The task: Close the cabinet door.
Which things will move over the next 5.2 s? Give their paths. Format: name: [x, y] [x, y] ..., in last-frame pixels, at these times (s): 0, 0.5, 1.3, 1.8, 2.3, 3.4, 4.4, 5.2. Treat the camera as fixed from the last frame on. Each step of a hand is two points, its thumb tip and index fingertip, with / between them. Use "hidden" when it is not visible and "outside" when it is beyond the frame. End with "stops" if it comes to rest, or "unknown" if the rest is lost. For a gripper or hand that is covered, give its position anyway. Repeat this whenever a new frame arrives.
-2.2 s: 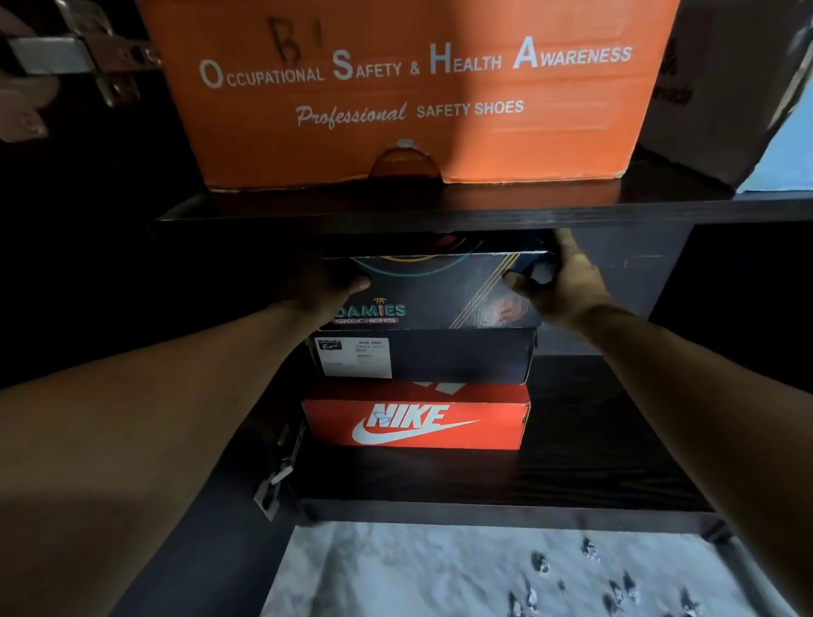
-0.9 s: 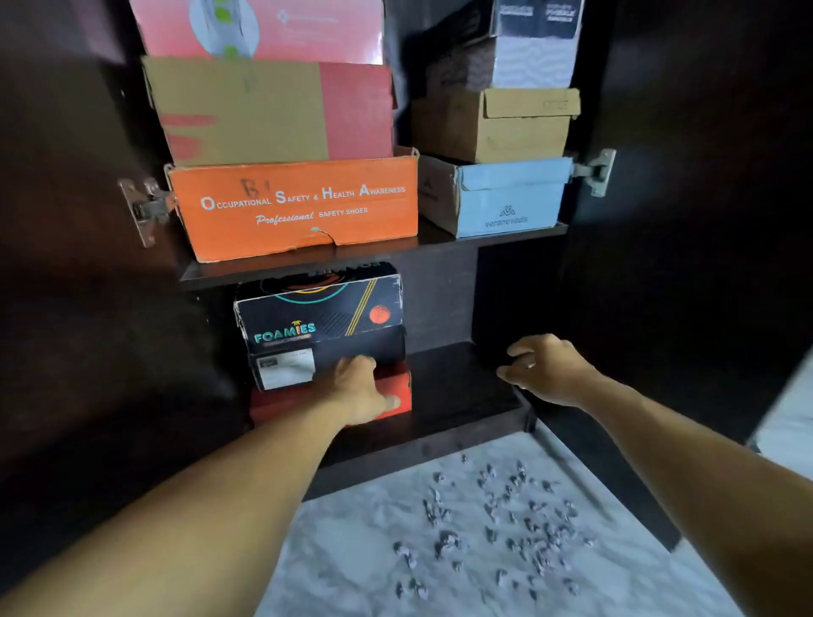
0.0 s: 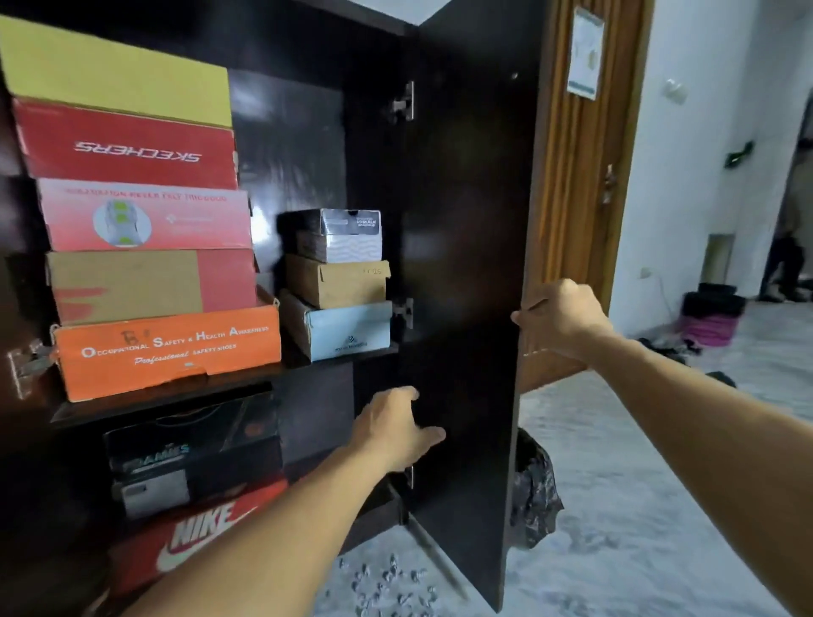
dark wooden cabinet door (right-hinged): [467, 293] [475, 242] [381, 243] [347, 251] [342, 240] [346, 285] stops
dark wooden cabinet door (left-hinged): [19, 420] [19, 420] [19, 420] [19, 420] [19, 420] outside [65, 269] [163, 267]
left hand: [443, 427]/[414, 386] [539, 282]/[497, 259] [361, 277]/[363, 260] [296, 278]/[269, 233] [274, 334]/[251, 258] outside [44, 337]/[64, 251] [213, 331]/[194, 242]
right hand: [512, 311]/[521, 305] [542, 190]/[541, 139] [362, 197]/[349, 135] [295, 207]/[276, 133] [305, 235]/[273, 169] outside [54, 96]/outside [230, 197]/[234, 115]

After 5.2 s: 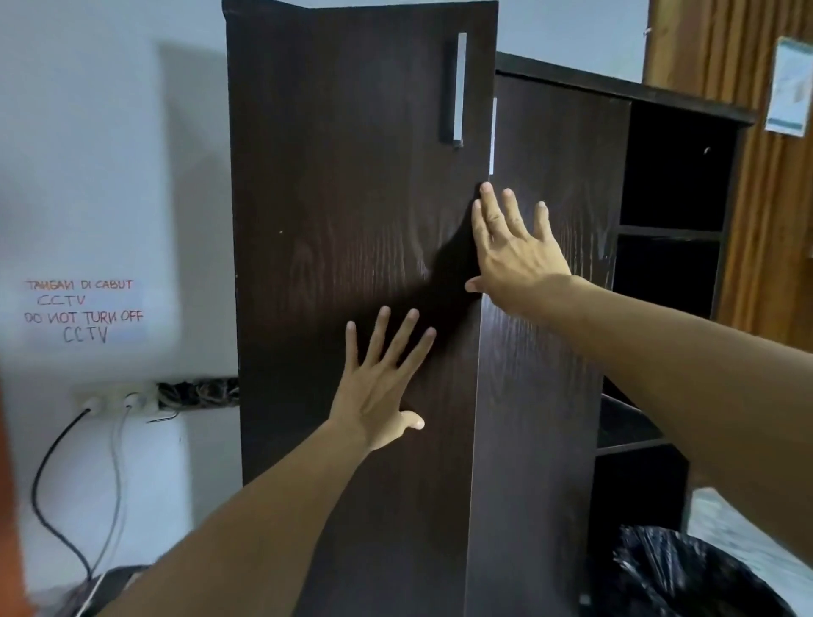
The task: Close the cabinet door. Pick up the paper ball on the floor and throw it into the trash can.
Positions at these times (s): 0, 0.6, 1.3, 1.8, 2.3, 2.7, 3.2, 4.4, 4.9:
dark wooden cabinet door (left-hinged): [360, 331] [342, 311] [368, 594] stops
left hand: [426, 414]/[424, 322] [399, 375]/[391, 293] [442, 439]/[446, 380] outside outside outside outside [661, 555]/[661, 579] outside
right hand: [464, 277]/[483, 196] [447, 323]/[450, 246] [482, 411]/[478, 346] outside/[562, 611] outside outside outside [693, 571]/[702, 582] outside

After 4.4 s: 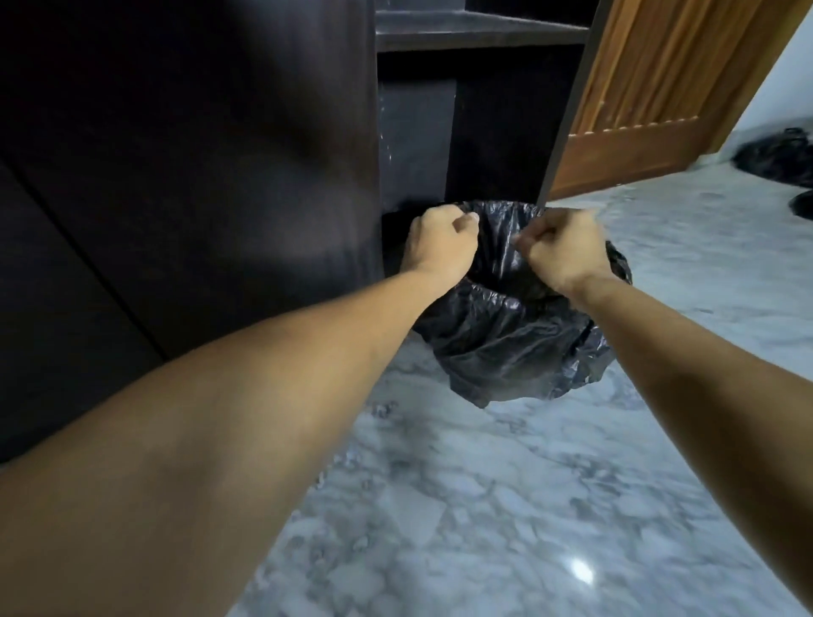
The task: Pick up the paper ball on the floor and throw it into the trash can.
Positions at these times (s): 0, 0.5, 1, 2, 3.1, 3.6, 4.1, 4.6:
bunch of small crumpled paper balls: hidden [300, 445] [289, 453] [295, 433] hidden [289, 432] [293, 451] [291, 418]
left hand: [467, 213]/[461, 246] [236, 479]/[217, 462] [245, 501]/[167, 483] [258, 439]/[245, 472] [500, 210]/[492, 233] [305, 489]/[238, 452] [309, 515]/[233, 517] [290, 425]/[233, 396]
right hand: [513, 234]/[520, 245] [331, 537]/[367, 467] [312, 484]/[369, 409] [319, 418]/[342, 428] [535, 223]/[552, 234] [344, 430]/[354, 399] [315, 477]/[356, 408] [300, 445]/[334, 374]

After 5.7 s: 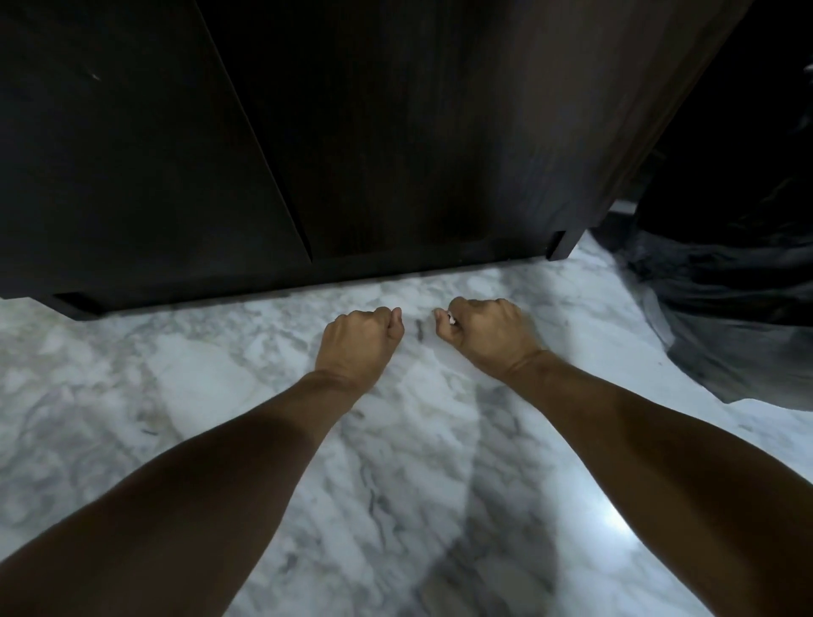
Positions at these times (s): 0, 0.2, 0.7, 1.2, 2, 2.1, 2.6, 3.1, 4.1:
bunch of small crumpled paper balls: [451, 321] [511, 290] outside outside hidden hidden hidden hidden hidden
trash can with black liner: [737, 242] [737, 242] [737, 242] [737, 242] [737, 242] [737, 242] [737, 242] [737, 242] [795, 254]
left hand: [391, 310]/[373, 340] [404, 292]/[388, 325] outside outside outside/[799, 121] [602, 231]/[594, 229] [386, 355]/[379, 323] [407, 330]/[417, 337] outside
right hand: [443, 308]/[468, 329] [490, 271]/[507, 307] outside outside outside outside [501, 312]/[487, 287] [520, 287]/[499, 285] outside

